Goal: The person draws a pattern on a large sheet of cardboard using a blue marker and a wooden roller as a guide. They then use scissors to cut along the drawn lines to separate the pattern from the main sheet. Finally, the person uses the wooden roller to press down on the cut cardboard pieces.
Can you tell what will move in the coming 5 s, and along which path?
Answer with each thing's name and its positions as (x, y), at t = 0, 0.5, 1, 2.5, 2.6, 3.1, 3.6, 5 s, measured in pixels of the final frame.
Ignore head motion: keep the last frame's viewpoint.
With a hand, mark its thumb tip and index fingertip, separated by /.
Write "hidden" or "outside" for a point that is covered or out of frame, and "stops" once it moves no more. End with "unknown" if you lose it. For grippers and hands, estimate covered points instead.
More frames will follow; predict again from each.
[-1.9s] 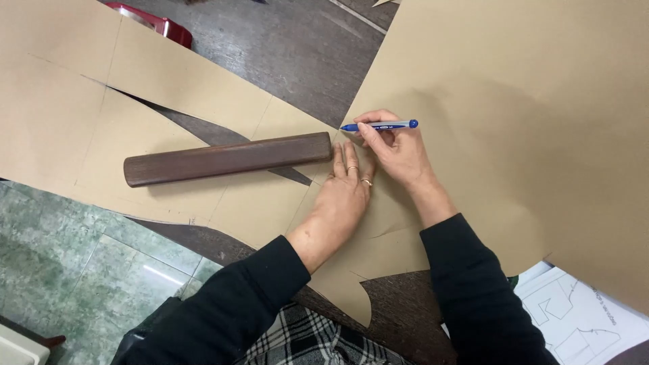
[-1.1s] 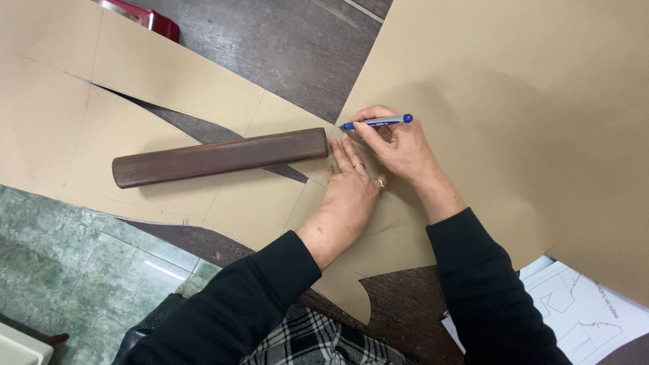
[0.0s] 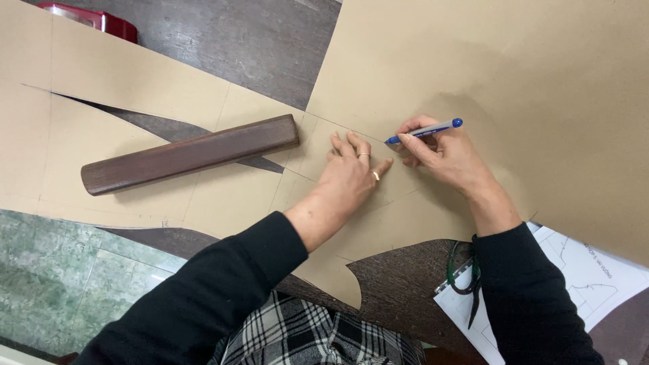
blue and silver pen: (424, 132) (449, 139) (410, 124) (491, 157) (505, 163) (484, 188) (481, 187) (477, 199)
left hand: (366, 172)/(388, 160) (383, 173)/(410, 163) (386, 172)/(384, 160) (387, 174)/(428, 168) (388, 174)/(430, 169) (386, 173)/(423, 169) (387, 175)/(424, 169) (382, 171)/(426, 166)
right hand: (401, 137)/(399, 135) (427, 144)/(424, 144) (387, 132)/(384, 128) (465, 157)/(463, 158) (478, 158)/(475, 157) (461, 177)/(460, 171) (460, 177)/(459, 172) (456, 189)/(454, 184)

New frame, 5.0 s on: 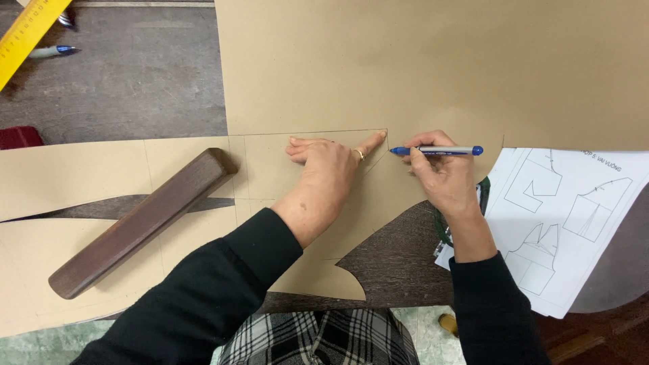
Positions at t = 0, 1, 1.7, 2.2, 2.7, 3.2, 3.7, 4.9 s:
blue and silver pen: (436, 151) (416, 192) (399, 196) (404, 195) (330, 253) (321, 254) (330, 251) (417, 180)
left hand: (337, 157)/(379, 133) (314, 203)/(345, 178) (318, 210)/(343, 185) (317, 210)/(344, 185) (311, 213)/(344, 184) (311, 210)/(348, 184) (312, 212)/(349, 183) (337, 171)/(368, 157)
right hand: (411, 150)/(407, 145) (414, 189)/(391, 170) (374, 191)/(372, 187) (377, 191)/(375, 190) (311, 251)/(305, 243) (302, 252)/(296, 248) (310, 253)/(304, 246) (403, 171)/(405, 164)

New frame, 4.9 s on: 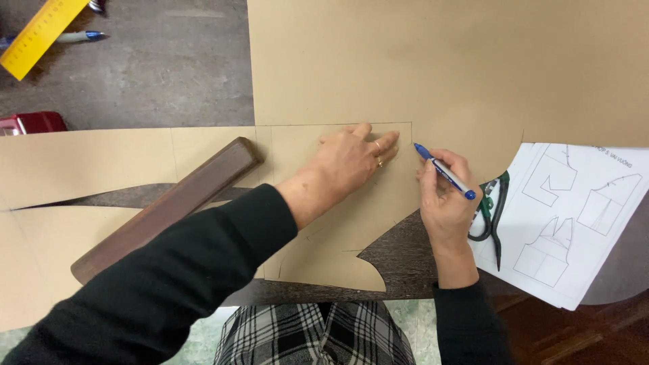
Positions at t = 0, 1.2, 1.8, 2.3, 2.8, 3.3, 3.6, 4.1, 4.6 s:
blue and silver pen: (444, 170) (397, 212) (392, 218) (346, 253) (341, 258) (304, 282) (305, 285) (298, 292) (290, 322)
left hand: (359, 164)/(389, 150) (366, 158)/(398, 144) (340, 192)/(359, 188) (333, 199)/(360, 189) (310, 216)/(350, 197) (296, 231)/(350, 200) (299, 230)/(326, 210) (266, 258)/(329, 213) (264, 262)/(329, 210)
right hand: (430, 162)/(432, 155) (390, 202)/(386, 193) (382, 207)/(381, 199) (340, 243)/(338, 231) (334, 247)/(331, 238) (296, 272)/(295, 261) (296, 274)/(293, 265) (290, 281)/(285, 274) (281, 310)/(273, 302)

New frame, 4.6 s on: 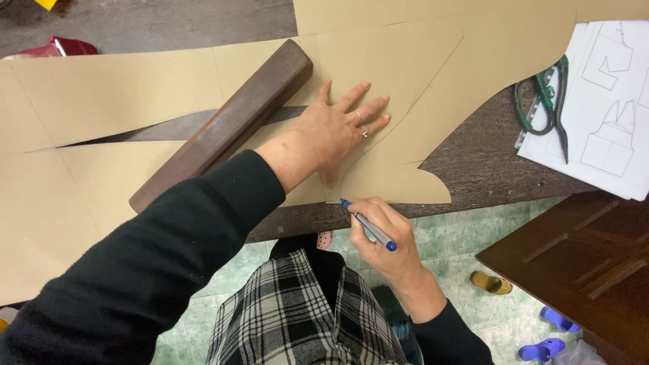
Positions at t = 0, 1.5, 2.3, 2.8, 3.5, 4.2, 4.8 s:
blue and silver pen: (368, 225) (383, 210) (371, 209) (388, 206) stops
left hand: (321, 186)/(384, 120) (330, 198)/(389, 116) stops
right hand: (356, 216)/(347, 208) (360, 204)/(359, 201) (350, 203)/(349, 204) (364, 198)/(361, 196) stops

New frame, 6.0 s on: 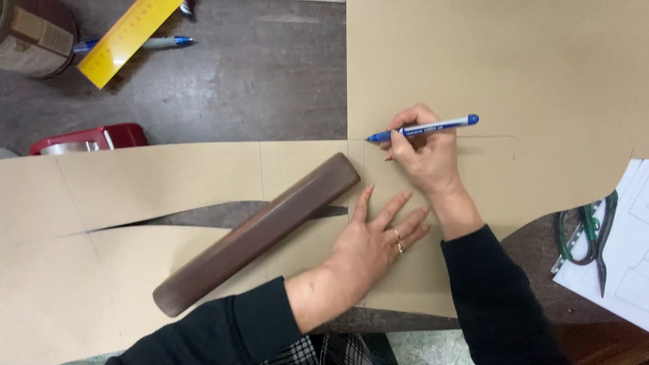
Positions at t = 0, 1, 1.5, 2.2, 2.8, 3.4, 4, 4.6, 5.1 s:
blue and silver pen: (423, 129) (419, 131) (420, 131) (424, 123) (444, 124) (392, 196) (395, 194) (420, 188) (394, 205)
left hand: (380, 257)/(429, 229) (388, 260)/(428, 231) (389, 258)/(428, 230) (388, 270)/(417, 235) (362, 275)/(372, 229) (385, 271)/(380, 221) (396, 264)/(396, 220) (396, 263)/(399, 218) (397, 262)/(398, 227)
right hand: (393, 130)/(394, 130) (388, 133)/(390, 130) (389, 133)/(391, 129) (394, 122)/(397, 120) (412, 124)/(414, 125) (373, 208)/(369, 204) (375, 208)/(371, 206) (402, 203)/(399, 201) (374, 212)/(365, 210)

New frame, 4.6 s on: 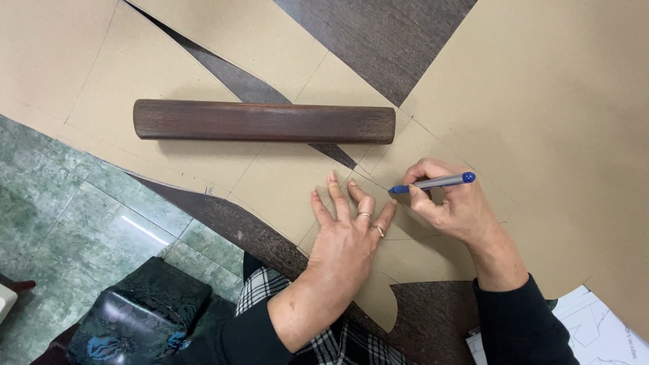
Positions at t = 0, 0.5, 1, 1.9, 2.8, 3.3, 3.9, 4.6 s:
blue and silver pen: (432, 184) (406, 179) (406, 179) (435, 194) (417, 177) (456, 188) (467, 233) (435, 205)
left hand: (362, 237)/(390, 203) (362, 239)/(381, 212) (374, 240)/(382, 215) (379, 239)/(397, 200) (376, 235)/(392, 203) (365, 236)/(391, 204) (361, 233)/(379, 207) (361, 233)/(385, 206)
right hand: (408, 187)/(406, 184) (383, 175)/(378, 168) (387, 177)/(380, 171) (411, 193)/(407, 192) (395, 176)/(391, 177) (433, 181)/(430, 175) (439, 222)/(444, 211) (410, 201)/(412, 197)

